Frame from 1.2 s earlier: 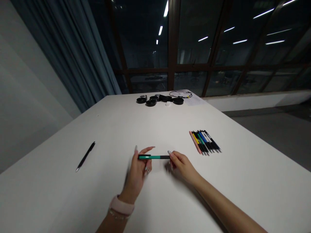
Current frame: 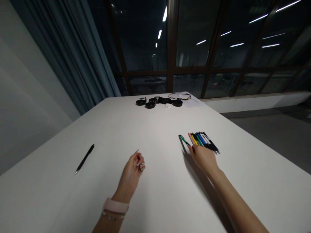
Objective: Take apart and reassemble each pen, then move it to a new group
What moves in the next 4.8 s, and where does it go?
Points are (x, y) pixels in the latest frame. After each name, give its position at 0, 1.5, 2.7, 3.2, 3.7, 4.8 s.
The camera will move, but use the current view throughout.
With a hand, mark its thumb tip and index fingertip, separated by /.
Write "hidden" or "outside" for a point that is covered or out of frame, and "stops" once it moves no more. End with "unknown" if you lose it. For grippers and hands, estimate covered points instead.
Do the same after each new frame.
black pen: (85, 159) (85, 159) (96, 162) (146, 158) (151, 157) (148, 160)
silver pen tip: (76, 173) (76, 173) hidden (162, 166) hidden hidden
right hand: (189, 147)/(192, 154) (164, 158)/(170, 175) (162, 159)/(168, 177) (166, 157)/(166, 175) (165, 155)/(168, 175) (166, 155)/(168, 171)

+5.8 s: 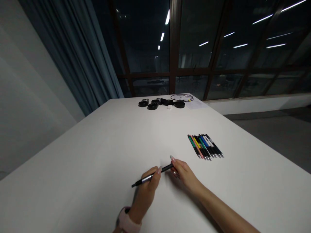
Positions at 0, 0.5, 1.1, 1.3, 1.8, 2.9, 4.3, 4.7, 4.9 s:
black pen: (153, 176) (150, 170) (153, 179) (151, 177) (148, 171) (149, 171) (147, 165) (142, 163) (134, 160)
left hand: (160, 168)/(155, 183) (156, 162)/(153, 180) (163, 169)/(158, 180) (161, 167)/(157, 182) (154, 161)/(153, 179) (156, 161)/(154, 178) (156, 161)/(158, 170) (150, 158)/(152, 167) (144, 156)/(146, 163)
right hand: (172, 158)/(174, 172) (169, 161)/(172, 173) (169, 156)/(175, 175) (169, 158)/(172, 173) (167, 162)/(168, 171) (168, 161)/(164, 160) (166, 162)/(164, 161) (167, 161)/(168, 165) (171, 157)/(172, 161)

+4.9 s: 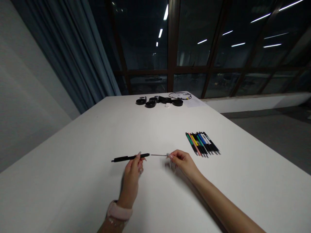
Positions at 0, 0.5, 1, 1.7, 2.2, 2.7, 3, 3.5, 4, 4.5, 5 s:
black pen: (131, 158) (145, 161) (149, 160) (156, 161) (158, 161) (159, 161) (158, 161) (159, 160) (159, 159) (154, 161) (153, 162)
thin ink refill: (159, 155) (167, 153) (165, 155) (164, 158) (162, 162) stops
left hand: (141, 153)/(143, 161) (154, 159)/(149, 172) (156, 159)/(153, 173) (158, 160)/(153, 174) (156, 161)/(151, 175) (150, 158)/(148, 162) (162, 167)/(160, 156) (170, 172)/(167, 159) (171, 173)/(168, 160) (166, 170)/(161, 160) (143, 156)/(140, 157)
right hand: (168, 154)/(169, 159) (174, 156)/(172, 156) (172, 158)/(171, 157) (169, 162)/(170, 162) (172, 154)/(169, 151) (170, 159)/(169, 160) (168, 160)/(167, 160) (169, 157)/(168, 158) (171, 160)/(168, 155) (170, 157)/(168, 154) (180, 152)/(178, 149)

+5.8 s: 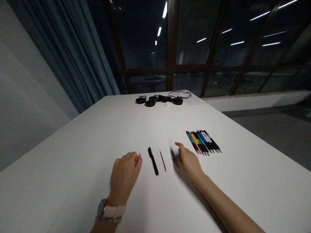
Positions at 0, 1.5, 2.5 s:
black pen: (153, 161) (134, 152) (137, 152)
thin ink refill: (163, 161) (152, 168) (150, 172)
left hand: (138, 155)/(136, 163) (137, 149)/(138, 153) (140, 150)/(142, 154)
right hand: (183, 156)/(176, 144) (157, 179)/(150, 169) (155, 187)/(148, 172)

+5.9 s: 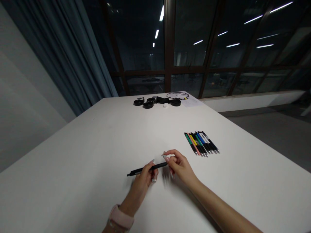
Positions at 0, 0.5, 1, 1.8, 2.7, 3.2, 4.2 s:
left hand: (156, 159)/(154, 172) (155, 159)/(152, 173) (154, 159)/(152, 175) (152, 158)/(148, 174) (150, 157)/(145, 172) (152, 159)/(147, 173) (154, 160)/(149, 175)
right hand: (165, 156)/(164, 156) (169, 155)/(168, 151) (166, 157)/(166, 153) (170, 159)/(171, 153) (167, 157)/(165, 155) (164, 163)/(161, 161) (163, 163)/(161, 161)

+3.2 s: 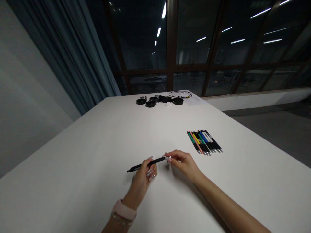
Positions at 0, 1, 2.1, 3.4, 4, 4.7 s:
black pen: (147, 164) (147, 166) (149, 167) (152, 168) (149, 167) (151, 168)
silver pen tip: (168, 158) (167, 159) (169, 161) (173, 164) hidden hidden
left hand: (154, 156)/(149, 169) (156, 156)/(152, 172) (156, 156)/(153, 172) (158, 158)/(155, 174) (158, 158)/(154, 173) (159, 159)/(155, 177)
right hand: (166, 160)/(164, 157) (166, 159)/(164, 158) (167, 154)/(170, 168) (169, 153)/(173, 170) (167, 157)/(169, 165) (166, 161)/(170, 167)

